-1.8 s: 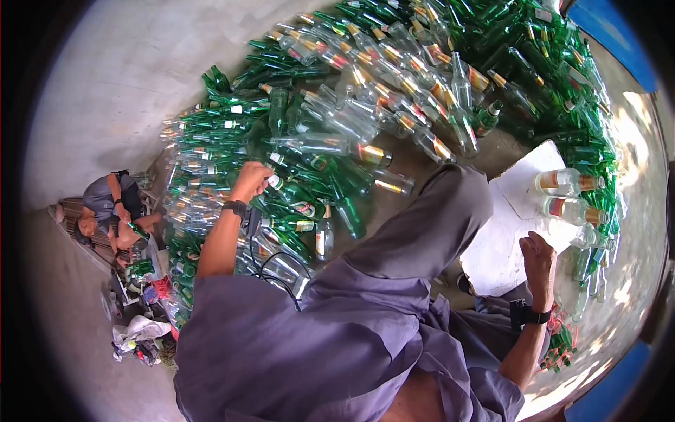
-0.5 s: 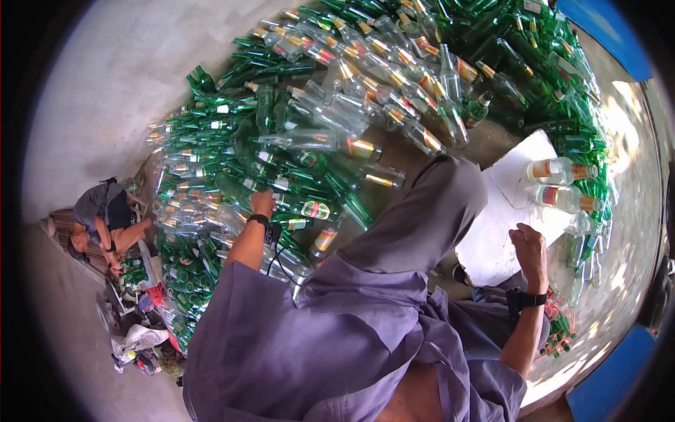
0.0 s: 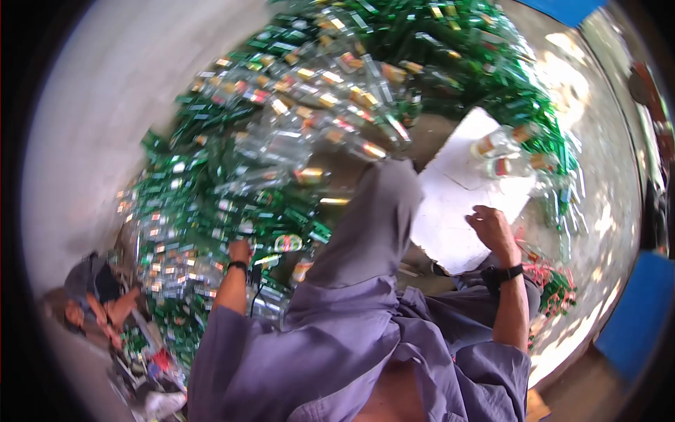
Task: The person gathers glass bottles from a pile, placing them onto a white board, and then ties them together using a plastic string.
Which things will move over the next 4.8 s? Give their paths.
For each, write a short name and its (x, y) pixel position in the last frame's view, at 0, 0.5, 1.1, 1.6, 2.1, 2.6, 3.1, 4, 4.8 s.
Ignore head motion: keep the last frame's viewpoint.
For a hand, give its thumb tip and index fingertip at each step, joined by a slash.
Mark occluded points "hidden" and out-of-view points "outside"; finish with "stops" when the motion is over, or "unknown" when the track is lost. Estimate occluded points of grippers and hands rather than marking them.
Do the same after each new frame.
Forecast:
clear glass bottle with gold neck label: hidden (535, 188) (535, 188) (535, 188) (538, 191) (534, 201) (548, 196) (534, 208) (531, 169)
left hand: (246, 238)/(245, 242) (247, 235)/(244, 238) (407, 176)/(402, 146) (453, 195)/(452, 170) (446, 185)/(438, 168) (447, 186)/(446, 169) (476, 193)/(467, 178) (542, 235)/(554, 215) (521, 169)/(528, 159)
right hand: (469, 219)/(474, 210) (470, 225)/(480, 226) (564, 221)/(564, 213) (529, 192)/(532, 194) (523, 180)/(526, 176) (523, 191)/(526, 188) (547, 196)/(553, 193) (516, 225)/(522, 207) (505, 209)/(505, 199)

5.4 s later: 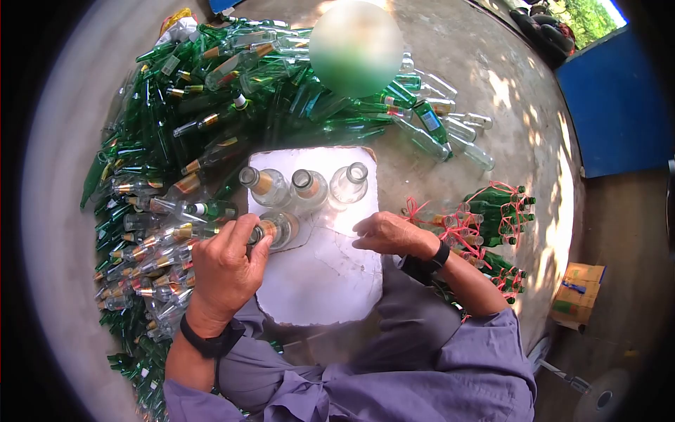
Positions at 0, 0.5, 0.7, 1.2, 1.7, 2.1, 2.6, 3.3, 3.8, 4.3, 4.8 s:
clear glass bottle with gold neck label: (274, 229) (277, 213) (275, 207) (279, 194) (280, 191) (273, 213) (270, 232) (272, 255) (269, 243) (271, 244) (272, 238)
plain clear glass bottle: (426, 140) (426, 140) (426, 140) (430, 143) (428, 155) (414, 160) (404, 181) (366, 257) (301, 242) (310, 234) (312, 232)
left hand: (266, 241)/(257, 222) (267, 243)/(254, 214) (266, 242)/(255, 211) (272, 230)/(263, 201) (276, 225)/(266, 195) (271, 242)/(260, 211) (269, 243)/(255, 217) (266, 251)/(248, 221) (262, 252)/(245, 223) (266, 249)/(249, 218) (270, 246)/(253, 215)
right hand: (358, 243)/(368, 240) (405, 156)/(411, 158) (406, 147)/(411, 141) (409, 134)/(409, 121) (406, 141)/(408, 138) (410, 152)/(412, 147) (400, 181)/(411, 170) (373, 266)/(377, 246) (304, 252)/(311, 229) (304, 246)/(316, 224) (307, 252)/(324, 229)

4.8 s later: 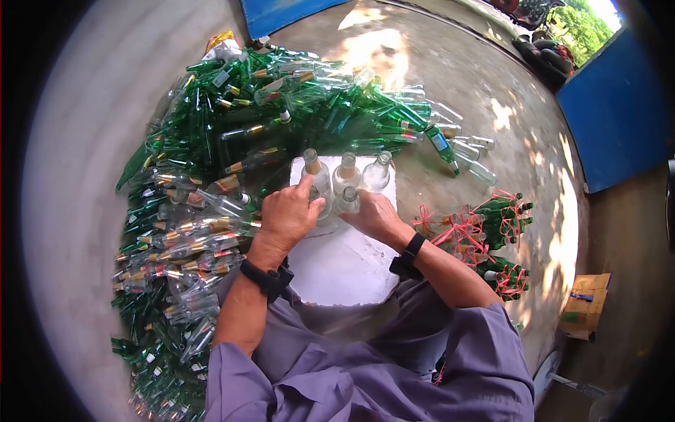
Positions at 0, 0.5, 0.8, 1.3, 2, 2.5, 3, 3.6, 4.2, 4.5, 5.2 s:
clear glass bottle with gold neck label: (243, 226) (243, 226) (243, 226) (243, 226) (243, 226) (243, 226) (243, 226) (243, 226) (249, 225) (250, 228) (256, 236)
left hand: (322, 201)/(311, 180) (316, 209)/(305, 184) (319, 207)/(305, 186) (322, 198)/(311, 188) (320, 205)/(307, 191) (287, 211)/(280, 198) (180, 221)/(182, 212) (220, 256)/(218, 254) (223, 223)/(215, 215) (218, 227)/(215, 219) (244, 238)/(241, 230)
right hand: (344, 218)/(357, 204) (345, 226)/(353, 219) (342, 229)/(344, 218) (340, 228)/(341, 215) (343, 227)/(344, 220) (352, 233)/(360, 230) (365, 249)/(368, 229) (385, 272)/(383, 248) (385, 262)/(384, 238) (383, 259)/(382, 235) (385, 259)/(390, 244)

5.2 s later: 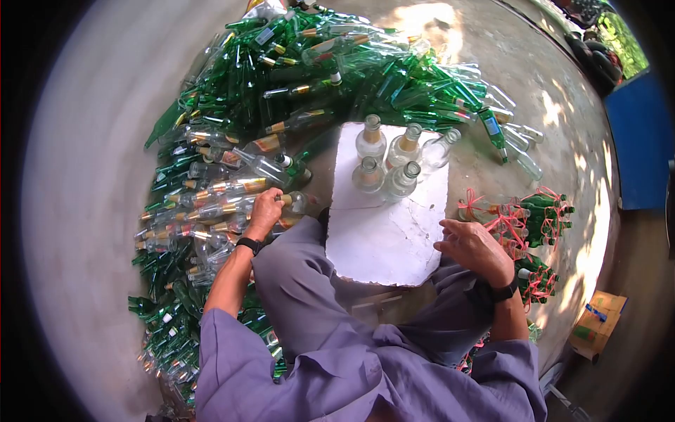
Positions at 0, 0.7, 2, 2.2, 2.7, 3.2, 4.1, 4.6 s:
clear glass bottle with gold neck label: (296, 203) (308, 245) (450, 201) (443, 189) (432, 186) stops
left hand: (282, 203)/(280, 195) (254, 237)/(257, 218) (307, 270)/(307, 259) (302, 264)/(303, 256) (302, 266)/(302, 258) (299, 268)/(300, 259) (254, 276)/(255, 274) (253, 234)/(245, 230)
right hand: (440, 246)/(446, 230) (405, 273)/(405, 238) (439, 209)/(452, 194) (431, 193)/(446, 181) (421, 189)/(437, 177) (422, 200)/(440, 177) (424, 230)/(435, 234) (400, 243)/(407, 227)

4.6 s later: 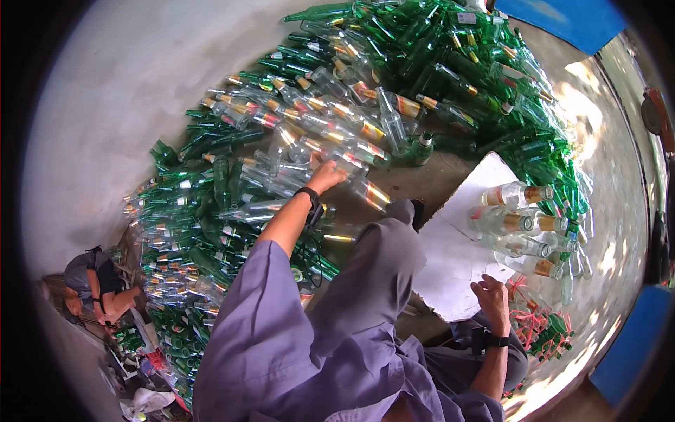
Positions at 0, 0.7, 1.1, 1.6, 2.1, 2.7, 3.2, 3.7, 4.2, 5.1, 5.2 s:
clear glass bottle with gold neck label: (366, 190) (373, 191) (370, 191) (401, 203) (509, 305) (500, 313) (513, 299) (519, 296) (512, 288) stops
left hand: (345, 177)/(338, 166) (353, 178)/(350, 165) (364, 186)/(362, 178) (387, 185)/(389, 174) (488, 287)/(509, 284) (499, 319)/(515, 317) (505, 260)/(504, 254) (486, 233)/(484, 232) (500, 190)/(500, 191) (512, 190)/(512, 197) (512, 191)/(513, 198)
right hand: (475, 286)/(484, 276) (463, 291)/(476, 286) (456, 295)/(469, 292) (454, 296)/(466, 292) (453, 304)/(484, 274) (476, 299)/(494, 289) (507, 290)/(516, 290) (516, 289)/(520, 289) (495, 291)/(513, 281) (492, 286)/(500, 276) (492, 286)/(500, 275)

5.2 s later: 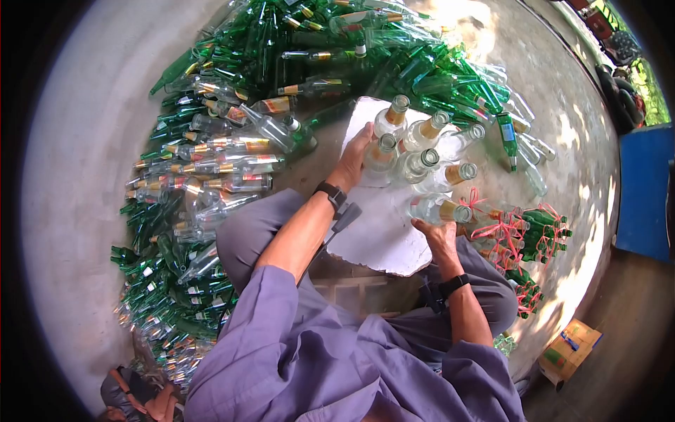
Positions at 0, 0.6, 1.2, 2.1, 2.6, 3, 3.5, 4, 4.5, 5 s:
left hand: (370, 122)/(387, 127) (365, 125)/(381, 129) (229, 93)/(238, 94) (195, 273)/(191, 260) (181, 284)/(172, 281) (186, 277)/(179, 279) (183, 278)/(180, 279) (178, 281)/(180, 284) (181, 285)/(183, 284) (191, 275)/(183, 271)
right hand: (416, 221)/(421, 206) (408, 217)/(418, 207) (410, 226)/(415, 221) (403, 228)/(408, 222) (402, 229)/(406, 226) (401, 229)/(405, 227) (402, 230)/(403, 231) (399, 233)/(403, 237) (395, 234)/(398, 235) (388, 248)/(392, 240)

